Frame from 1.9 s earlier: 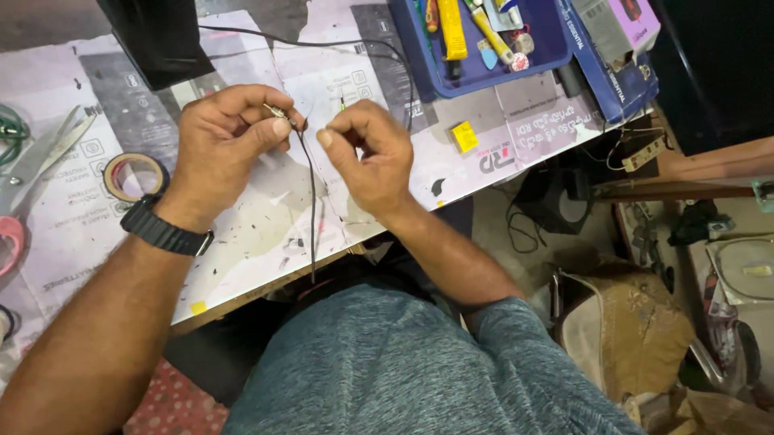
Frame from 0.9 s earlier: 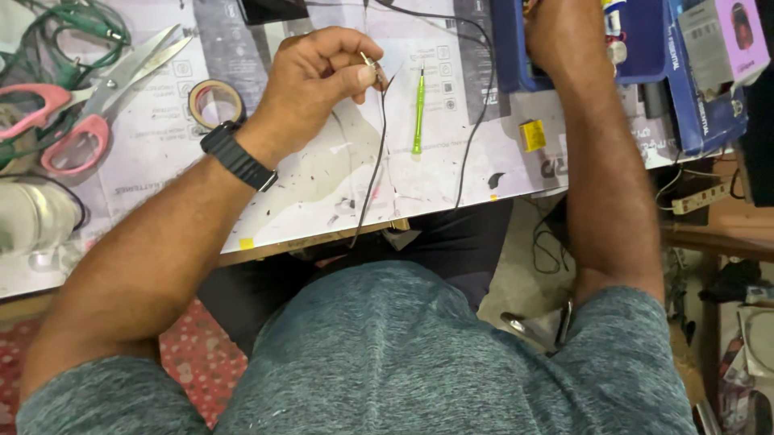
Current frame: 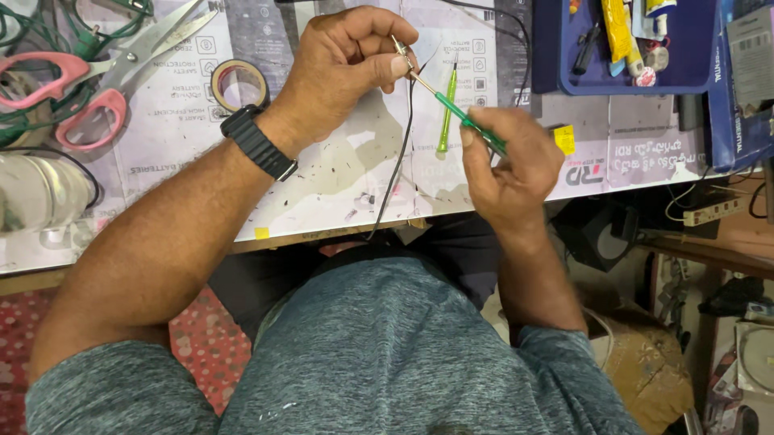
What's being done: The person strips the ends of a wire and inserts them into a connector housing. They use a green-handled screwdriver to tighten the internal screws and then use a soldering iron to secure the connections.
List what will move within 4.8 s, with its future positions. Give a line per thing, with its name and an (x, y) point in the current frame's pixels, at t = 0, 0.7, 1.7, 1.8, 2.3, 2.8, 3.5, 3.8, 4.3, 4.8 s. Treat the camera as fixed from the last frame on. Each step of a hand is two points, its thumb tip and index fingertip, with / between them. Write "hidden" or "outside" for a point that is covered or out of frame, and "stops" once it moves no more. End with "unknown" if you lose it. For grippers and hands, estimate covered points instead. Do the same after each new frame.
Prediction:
metal connector plug: (402, 51) (401, 50) (402, 56) (402, 54) (403, 55) (398, 62) (394, 66) (389, 67) (385, 68) (381, 62)
dark green-handled screwdriver: (460, 114) (445, 105) (440, 108) (441, 108) (440, 108) (438, 110) (433, 113) (428, 116) (425, 116) (421, 111)
left hand: (405, 64)/(413, 41) (406, 66)/(414, 43) (409, 71)/(417, 50) (409, 69)/(417, 48) (409, 71)/(420, 48) (412, 86)/(416, 62) (407, 82)/(414, 79) (396, 85)/(408, 84) (391, 82)/(407, 81) (393, 78)/(404, 76)
right hand: (470, 126)/(480, 114) (453, 123)/(458, 102) (438, 120)/(437, 100) (439, 121)/(439, 101) (441, 121)/(437, 104) (443, 126)/(435, 113) (436, 129)/(433, 115) (434, 132)/(427, 121) (434, 129)/(420, 122) (437, 123)/(417, 122)

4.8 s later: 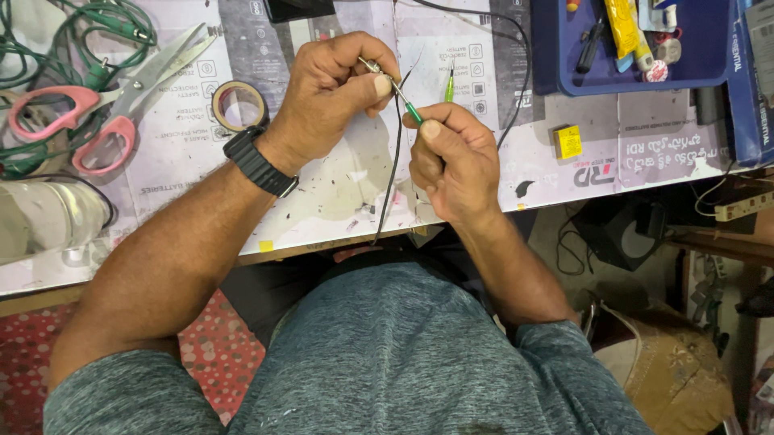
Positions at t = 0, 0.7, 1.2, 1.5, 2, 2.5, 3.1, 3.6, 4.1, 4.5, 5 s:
metal connector plug: (373, 66) (372, 67) (373, 65) (371, 67) (369, 62) (368, 65) (369, 67) (372, 71) (384, 84) (399, 81) (395, 81)
dark green-handled screwdriver: (414, 114) (414, 114) (414, 114) (413, 116) (412, 114) (410, 117) (407, 119) (412, 128) (445, 104) (453, 97) (451, 96)
right hand: (432, 124)/(413, 124) (431, 122)/(412, 122) (431, 117)/(411, 127) (433, 119)/(411, 131) (431, 116)/(410, 130) (429, 119)/(408, 129) (427, 124)/(406, 131) (430, 130)/(405, 137) (448, 126)/(440, 121) (412, 114)/(438, 105) (424, 111)/(439, 101)

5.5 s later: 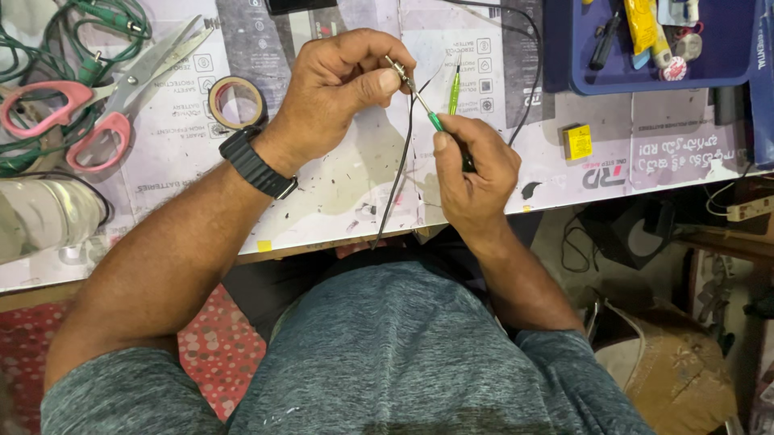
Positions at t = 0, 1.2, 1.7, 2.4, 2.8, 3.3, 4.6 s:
dark green-handled screwdriver: (437, 122) (487, 58) (464, 60) (483, 77) (487, 91) (476, 103) (465, 95)
left hand: (396, 83)/(410, 66) (398, 74)/(415, 65) (397, 75)/(415, 61) (393, 66)/(410, 60) (391, 72)/(407, 65) (390, 71)/(405, 65) (401, 79)/(409, 71)
right hand: (442, 133)/(445, 119) (433, 87)/(453, 52) (426, 87)/(427, 81) (430, 82)/(441, 66) (432, 84)/(445, 73) (431, 98)/(437, 89) (428, 101)/(431, 93)

